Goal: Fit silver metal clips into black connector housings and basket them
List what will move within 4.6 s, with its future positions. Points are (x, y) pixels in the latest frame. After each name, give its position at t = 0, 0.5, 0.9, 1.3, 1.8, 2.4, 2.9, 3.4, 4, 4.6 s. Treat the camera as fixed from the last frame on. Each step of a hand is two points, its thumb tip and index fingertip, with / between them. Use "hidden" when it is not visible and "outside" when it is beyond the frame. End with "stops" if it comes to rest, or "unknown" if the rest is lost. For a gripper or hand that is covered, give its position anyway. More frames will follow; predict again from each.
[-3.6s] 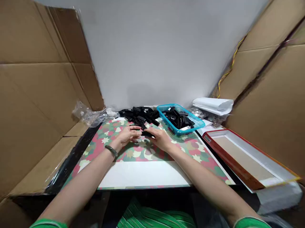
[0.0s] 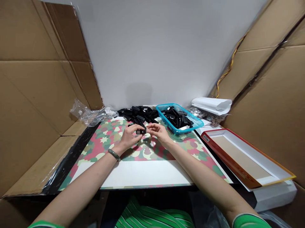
black connector housing: (141, 132) (143, 133) (144, 129) (147, 132) (147, 133) (147, 132) (147, 132) (147, 132) (148, 134) (146, 137)
right hand: (147, 131)/(147, 128) (146, 133)/(145, 128) (148, 127)/(148, 128) (145, 133)/(143, 130) (144, 135)/(140, 128) (144, 135)/(140, 128) (144, 135)/(140, 129) (145, 134)/(141, 129) (145, 135)/(140, 129) (145, 138)/(139, 133)

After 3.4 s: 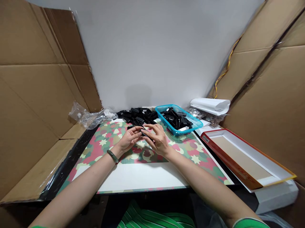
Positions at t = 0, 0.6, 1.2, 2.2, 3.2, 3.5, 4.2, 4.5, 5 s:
black connector housing: hidden hidden hidden hidden hidden hidden (142, 128) (142, 128) (145, 134)
left hand: (142, 133)/(142, 128) (142, 133)/(142, 128) (140, 134)/(142, 131) (140, 129)/(139, 129) (143, 129)/(142, 135) (142, 129)/(141, 134) (140, 128)/(138, 127) (140, 124)/(138, 126) (145, 138)/(145, 140)
right hand: (144, 136)/(140, 131) (144, 137)/(139, 131) (144, 140)/(138, 135) (146, 136)/(141, 132) (147, 133)/(148, 138) (147, 131)/(146, 137) (177, 111)/(172, 111) (157, 121)/(154, 124) (149, 129)/(147, 126)

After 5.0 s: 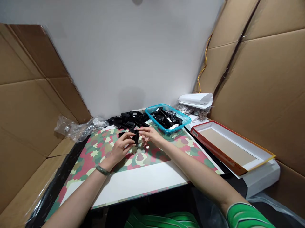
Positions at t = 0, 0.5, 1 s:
right hand: (138, 132)/(137, 130) (137, 134)/(140, 131) (137, 132)/(139, 136)

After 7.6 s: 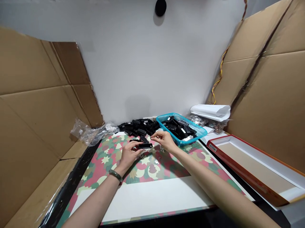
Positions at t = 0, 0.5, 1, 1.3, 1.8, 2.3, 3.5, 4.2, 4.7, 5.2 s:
left hand: (144, 148)/(144, 144) (146, 150)/(146, 147) (146, 151)/(148, 148) (146, 151)/(148, 147) (148, 153)/(149, 146) (147, 147)/(147, 145) (145, 148)/(145, 144) (144, 148)/(145, 145) (143, 145)/(145, 144) (141, 144)/(142, 149)
right hand: (151, 139)/(150, 139) (146, 148)/(146, 150) (144, 148)/(144, 151) (144, 148)/(145, 149) (145, 150)/(144, 148) (145, 146)/(146, 147) (147, 150)/(143, 150) (145, 150)/(143, 148) (146, 144)/(147, 141) (144, 150)/(145, 144)

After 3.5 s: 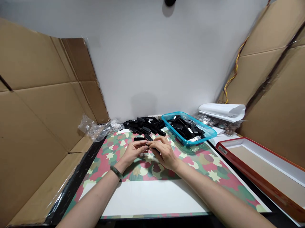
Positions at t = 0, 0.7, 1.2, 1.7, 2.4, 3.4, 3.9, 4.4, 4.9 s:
black connector housing: (151, 146) (151, 147) (153, 148) (150, 147) (150, 149) (150, 148) (147, 145) (141, 143) (141, 143)
left hand: (149, 146)/(150, 143) (149, 146)/(149, 143) (148, 143)/(150, 142) (146, 142)/(147, 147) (146, 142)/(144, 148) (145, 142)/(146, 143) (144, 140)/(144, 136) (145, 144)/(147, 140) (145, 143)/(147, 138)
right hand: (152, 148)/(147, 149) (149, 149)/(147, 147) (150, 142)/(152, 139) (148, 148)/(149, 142) (148, 150)/(148, 144) (148, 149)/(148, 143) (151, 145)/(152, 142) (154, 143)/(153, 142) (155, 150)/(153, 151)

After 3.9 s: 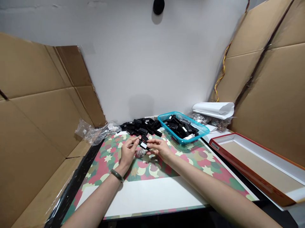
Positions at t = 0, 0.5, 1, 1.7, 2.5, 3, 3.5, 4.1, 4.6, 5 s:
black connector housing: (144, 146) (138, 144) (138, 144) (145, 149) (148, 153) (148, 149) (148, 147) (149, 149) (149, 145) (150, 141)
left hand: (140, 141)/(140, 137) (142, 145)/(143, 141) (142, 144)/(143, 139) (144, 143)/(147, 141) (148, 147)/(150, 147) (146, 144)/(149, 141) (145, 144)/(149, 141) (144, 145)/(146, 142) (145, 145)/(146, 142) (144, 144)/(144, 139)
right hand: (147, 146)/(148, 142) (151, 144)/(150, 143) (152, 150)/(150, 151) (148, 143)/(149, 143) (149, 143)/(150, 146) (149, 144)/(143, 143) (146, 149)/(142, 144) (145, 153)/(146, 148) (147, 148)/(144, 142) (149, 141)/(150, 136)

